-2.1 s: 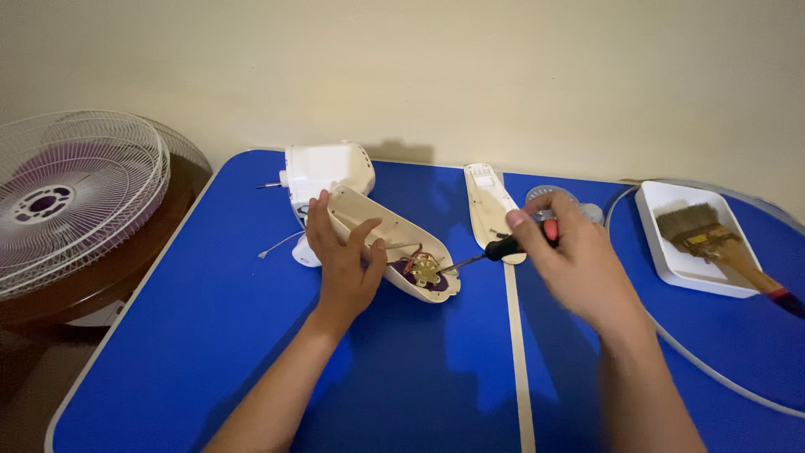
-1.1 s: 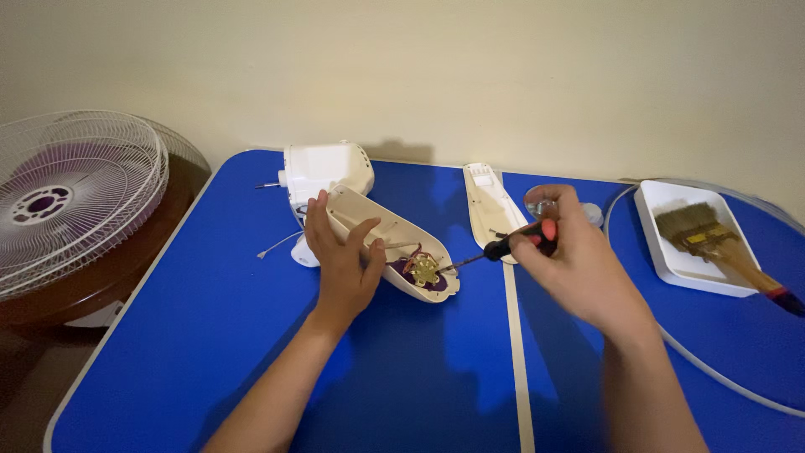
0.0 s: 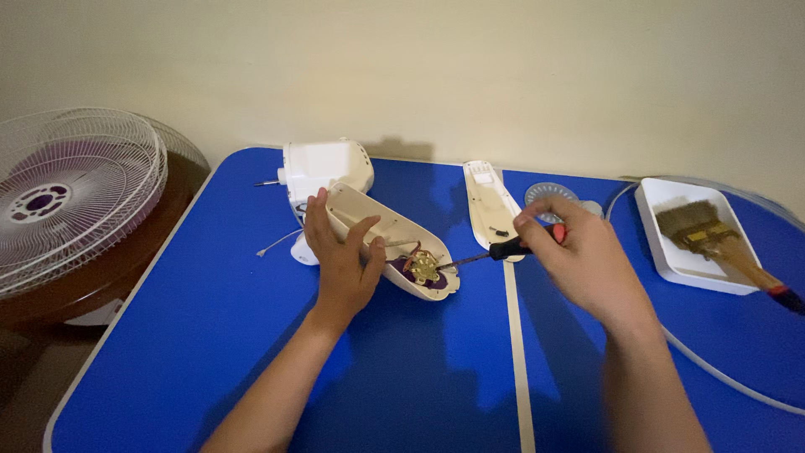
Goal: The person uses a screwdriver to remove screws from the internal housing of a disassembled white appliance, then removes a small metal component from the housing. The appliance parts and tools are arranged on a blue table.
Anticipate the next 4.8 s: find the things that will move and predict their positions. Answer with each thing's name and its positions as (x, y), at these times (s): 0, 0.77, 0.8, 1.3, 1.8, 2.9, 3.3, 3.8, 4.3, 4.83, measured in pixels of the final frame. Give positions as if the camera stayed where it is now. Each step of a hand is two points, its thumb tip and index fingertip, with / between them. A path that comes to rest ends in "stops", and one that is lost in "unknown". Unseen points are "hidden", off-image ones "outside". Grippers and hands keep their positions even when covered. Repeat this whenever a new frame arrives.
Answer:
black and red screwdriver: (506, 249) (478, 232) (476, 237) (458, 248) (458, 248) (458, 248) (458, 248) (458, 250) (499, 222) (498, 234)
right hand: (523, 220)/(528, 220) (491, 248)/(493, 233) (486, 252)/(489, 236) (443, 266)/(445, 257) (438, 274)/(439, 266) (500, 240)/(500, 238) (510, 242)/(514, 241) (464, 262)/(477, 279) (516, 215)/(521, 214) (525, 207)/(524, 211)

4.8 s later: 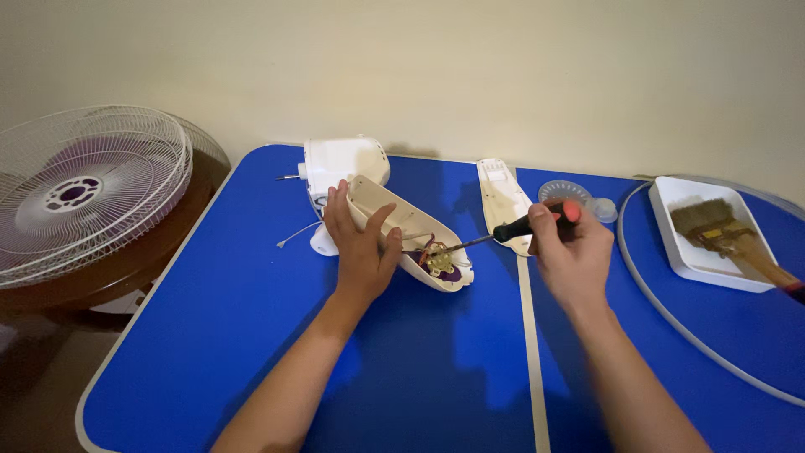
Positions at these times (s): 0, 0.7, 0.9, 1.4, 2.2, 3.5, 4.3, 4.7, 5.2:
black and red screwdriver: (511, 230) (511, 232) (509, 232) (492, 233) (470, 230) (472, 233) (480, 234) stops
right hand: (538, 206)/(536, 210) (537, 208)/(537, 216) (533, 207)/(532, 212) (500, 232)/(520, 201) (487, 227)/(491, 208) (497, 206)/(499, 181) (508, 205)/(515, 201) (504, 204)/(522, 199) (511, 206)/(534, 193)

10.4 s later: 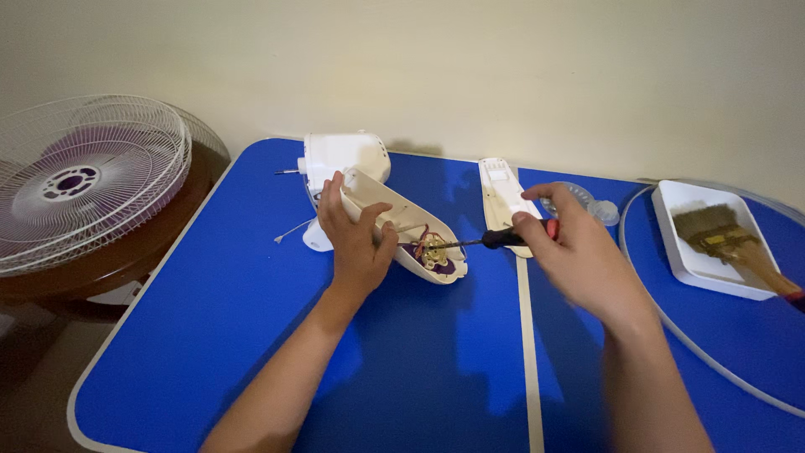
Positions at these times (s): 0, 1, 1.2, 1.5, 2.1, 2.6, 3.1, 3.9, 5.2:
black and red screwdriver: (497, 239) (496, 236) (501, 233) (527, 229) (479, 214) (463, 234) (464, 227) stops
right hand: (512, 214)/(527, 191) (512, 215)/(521, 210) (531, 215)/(521, 217) (565, 206)/(556, 219) (491, 222)/(497, 204) (467, 256)/(477, 238) (426, 276)/(427, 268) (433, 264)/(436, 263) (534, 226)/(535, 228)

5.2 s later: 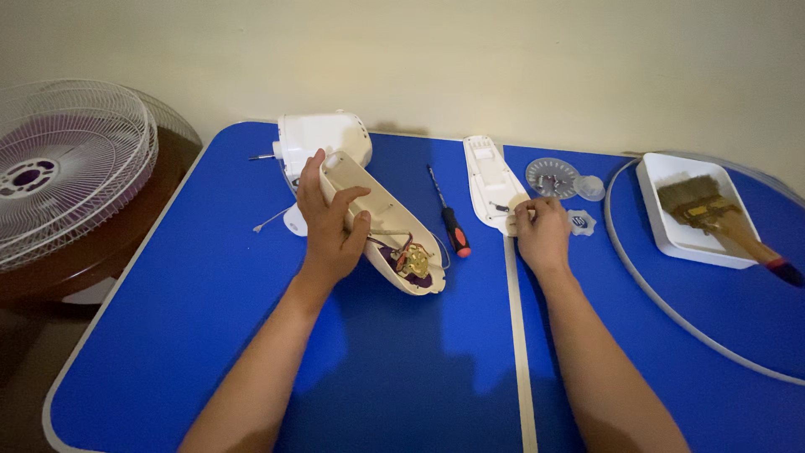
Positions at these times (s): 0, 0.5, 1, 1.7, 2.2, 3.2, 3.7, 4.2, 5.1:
small yellow circuit board with wires: (413, 260) (413, 260) (413, 260) (423, 267) (425, 208) (274, 148) (308, 116) (362, 106) (349, 111)
left hand: (364, 214)/(367, 193) (363, 212)/(367, 192) (366, 213)/(368, 192) (409, 247)/(401, 215) (374, 217)/(375, 211) (287, 172)/(304, 188) (316, 179)/(317, 178) (353, 192)/(342, 161) (344, 156)/(366, 141)
right hand: (520, 208)/(521, 210) (520, 200)/(522, 200) (399, 296)/(418, 218) (405, 301)/(436, 216) (410, 295)/(445, 208) (409, 295)/(440, 211) (413, 287)/(446, 208) (412, 286)/(447, 208) (409, 300)/(441, 217)

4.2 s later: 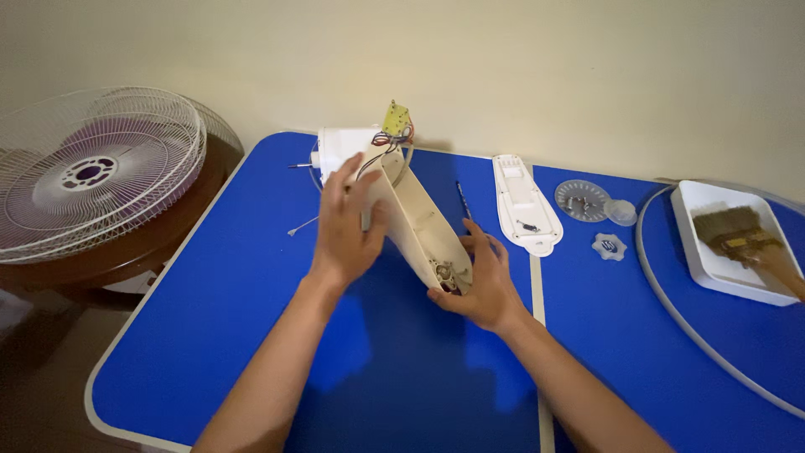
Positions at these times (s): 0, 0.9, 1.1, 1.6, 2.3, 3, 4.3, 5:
black and red screwdriver: (467, 211) (467, 211) (467, 211) (467, 211) (467, 211) (467, 211) (543, 217) (494, 242)
left hand: (380, 201)/(372, 171) (373, 166)/(395, 153) (367, 159)/(382, 153) (437, 250)/(378, 184) (406, 252)/(362, 193) (388, 242)/(354, 179) (403, 234)/(359, 207) (414, 238)/(413, 229)
right hand: (432, 297)/(471, 221) (429, 310)/(465, 229) (429, 301)/(470, 225) (422, 300)/(462, 228) (406, 315)/(447, 233) (420, 298)/(444, 233) (605, 196)/(593, 214) (554, 207)/(548, 224)

